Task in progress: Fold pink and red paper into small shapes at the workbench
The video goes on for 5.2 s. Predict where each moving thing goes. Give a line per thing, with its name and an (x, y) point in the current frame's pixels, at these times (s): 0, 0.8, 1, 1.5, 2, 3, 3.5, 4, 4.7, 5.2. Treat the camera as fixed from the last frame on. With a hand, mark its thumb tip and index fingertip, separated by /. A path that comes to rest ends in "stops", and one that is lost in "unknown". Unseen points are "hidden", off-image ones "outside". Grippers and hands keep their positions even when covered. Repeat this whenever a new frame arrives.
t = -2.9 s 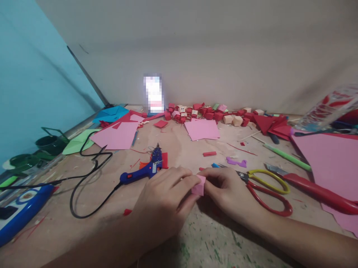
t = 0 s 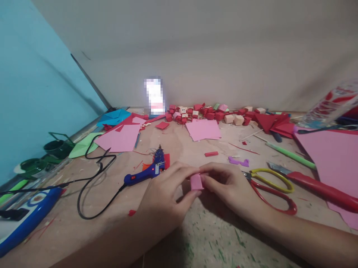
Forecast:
small pink folded paper box: (196, 182) (195, 178) (195, 177) (192, 171) (195, 176) (200, 178) (200, 179) (200, 181) (199, 178) (195, 171)
left hand: (195, 188)/(202, 175) (194, 185)/(198, 173) (193, 182)/(197, 171) (191, 179)/(193, 165) (191, 182)/(198, 168) (196, 183)/(202, 174) (198, 184)/(202, 175) (198, 184)/(204, 176) (196, 183)/(203, 173) (185, 169)/(191, 167)
right hand: (198, 176)/(192, 178) (196, 175)/(192, 175) (196, 175)/(192, 174) (194, 179)/(190, 167) (197, 175)/(191, 168) (200, 173)/(192, 182) (200, 174)/(195, 187) (200, 175)/(197, 189) (199, 175)/(188, 176) (198, 175)/(195, 164)

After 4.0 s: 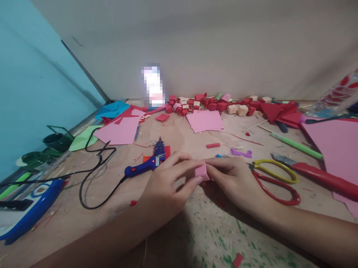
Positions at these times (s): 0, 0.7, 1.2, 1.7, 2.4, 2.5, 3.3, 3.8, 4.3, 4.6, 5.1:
small pink folded paper box: (202, 172) (201, 169) (196, 163) (195, 163) (197, 165) (195, 164) (200, 169) (200, 171) (207, 172) (209, 163) (208, 124)
left hand: (199, 176)/(206, 167) (198, 174)/(205, 164) (187, 160)/(193, 158) (194, 164)/(194, 159) (193, 167)/(197, 161) (193, 164)/(191, 154) (197, 174)/(201, 167) (197, 174)/(201, 170) (198, 176)/(204, 173) (224, 228)/(213, 230) (230, 244)/(206, 236)
right hand: (201, 166)/(199, 180) (201, 166)/(190, 168) (200, 166)/(197, 155) (198, 164)/(193, 158) (198, 165)/(191, 159) (197, 165)/(193, 154) (201, 168)/(195, 178) (202, 170)/(195, 176) (207, 171)/(206, 184) (212, 160)/(205, 165) (206, 121)/(209, 120)

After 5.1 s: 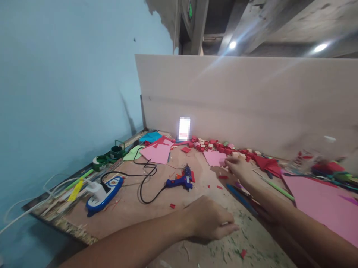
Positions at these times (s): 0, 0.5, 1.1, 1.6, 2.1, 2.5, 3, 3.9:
small pink folded paper box: (223, 163) (198, 152) (198, 152) (198, 152) (198, 152) (198, 152) (198, 152) (203, 162)
red folded paper square: hidden hidden hidden hidden (275, 149) (224, 177) (226, 206) (226, 214)
left hand: (237, 231)/(222, 231) (232, 231)/(219, 229) (230, 227)/(218, 228) (232, 229)/(219, 229) (228, 215)/(220, 223) (220, 189)/(213, 177) (220, 199)/(222, 193) (223, 208)/(227, 202)
right hand: (219, 160)/(220, 160) (245, 156)/(246, 153) (279, 166)/(280, 162) (275, 164)/(277, 160) (279, 148)/(281, 146) (225, 171)/(223, 173) (208, 158)/(208, 158) (204, 158)/(202, 162)

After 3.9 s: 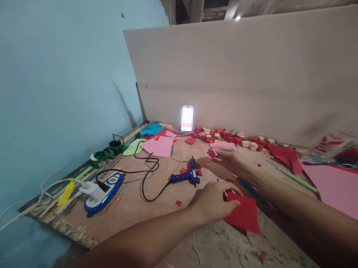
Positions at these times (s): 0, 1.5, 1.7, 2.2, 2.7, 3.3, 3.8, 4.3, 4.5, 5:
red folded paper square: (243, 212) (234, 185) (233, 185) (233, 187) (232, 191) (234, 185) (234, 185) (234, 188) (235, 191) (237, 194)
left hand: (239, 205)/(243, 198) (234, 185)/(232, 183) (234, 187)/(232, 191) (231, 188)/(231, 190) (219, 186)/(229, 182) (230, 184)/(230, 185) (230, 184)/(231, 192) (230, 185)/(231, 195) (230, 188)/(232, 198) (230, 190)/(231, 200)
right hand: (213, 149)/(211, 154) (236, 182)/(237, 189) (236, 182)/(239, 189) (233, 183)/(235, 194) (237, 178)/(236, 193) (237, 182)/(238, 187) (233, 184)/(235, 193) (234, 184)/(234, 195) (237, 181)/(238, 193) (238, 180)/(243, 192)

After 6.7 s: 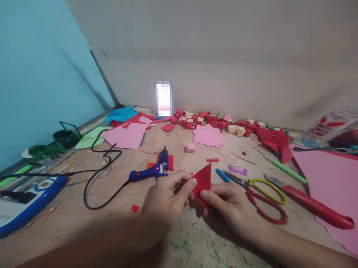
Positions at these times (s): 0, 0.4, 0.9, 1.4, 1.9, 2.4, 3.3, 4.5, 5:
red folded paper square: (202, 182) (198, 178) (195, 174) (203, 185) (198, 182) (205, 179) (205, 176) stops
left hand: (194, 179)/(194, 191) (191, 176)/(190, 187) (191, 172)/(188, 182) (200, 182)/(197, 193) (201, 184)/(198, 193) (199, 180)/(194, 191) (191, 185)/(206, 180) (192, 183)/(202, 183) (201, 197)/(212, 184)
right hand: (200, 188)/(204, 216) (197, 192)/(206, 219) (198, 191)/(203, 216) (202, 186)/(205, 209) (203, 183)/(200, 168) (208, 184)/(203, 169) (211, 180)/(206, 168) (212, 188)/(194, 180) (213, 187)/(201, 179)

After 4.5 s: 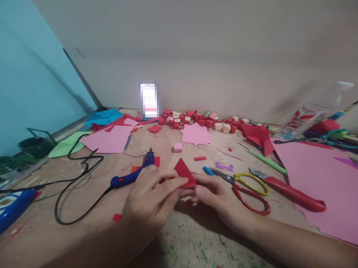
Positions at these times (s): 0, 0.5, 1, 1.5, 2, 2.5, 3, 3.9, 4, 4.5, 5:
red folded paper square: (185, 174) (186, 175) (187, 180) (186, 185) (185, 181) (187, 192) (184, 188) (189, 184) (189, 185) (189, 184) (190, 187)
left hand: (176, 183)/(186, 182) (185, 197)/(194, 183) (175, 183)/(179, 172) (186, 178)/(180, 178) (182, 170)/(176, 170) (187, 182)/(179, 179) (186, 186)/(183, 173) (189, 186)/(188, 191) (188, 186)/(187, 192) (187, 184)/(185, 196) (185, 184)/(185, 202)
right hand: (194, 187)/(178, 180) (195, 185)/(184, 179) (190, 189)/(186, 182) (192, 192)/(184, 187) (201, 179)/(189, 194) (196, 194)/(183, 188) (191, 195)/(180, 184) (189, 185)/(185, 186) (190, 184)/(186, 187) (189, 181)/(186, 191) (189, 182)/(186, 194)

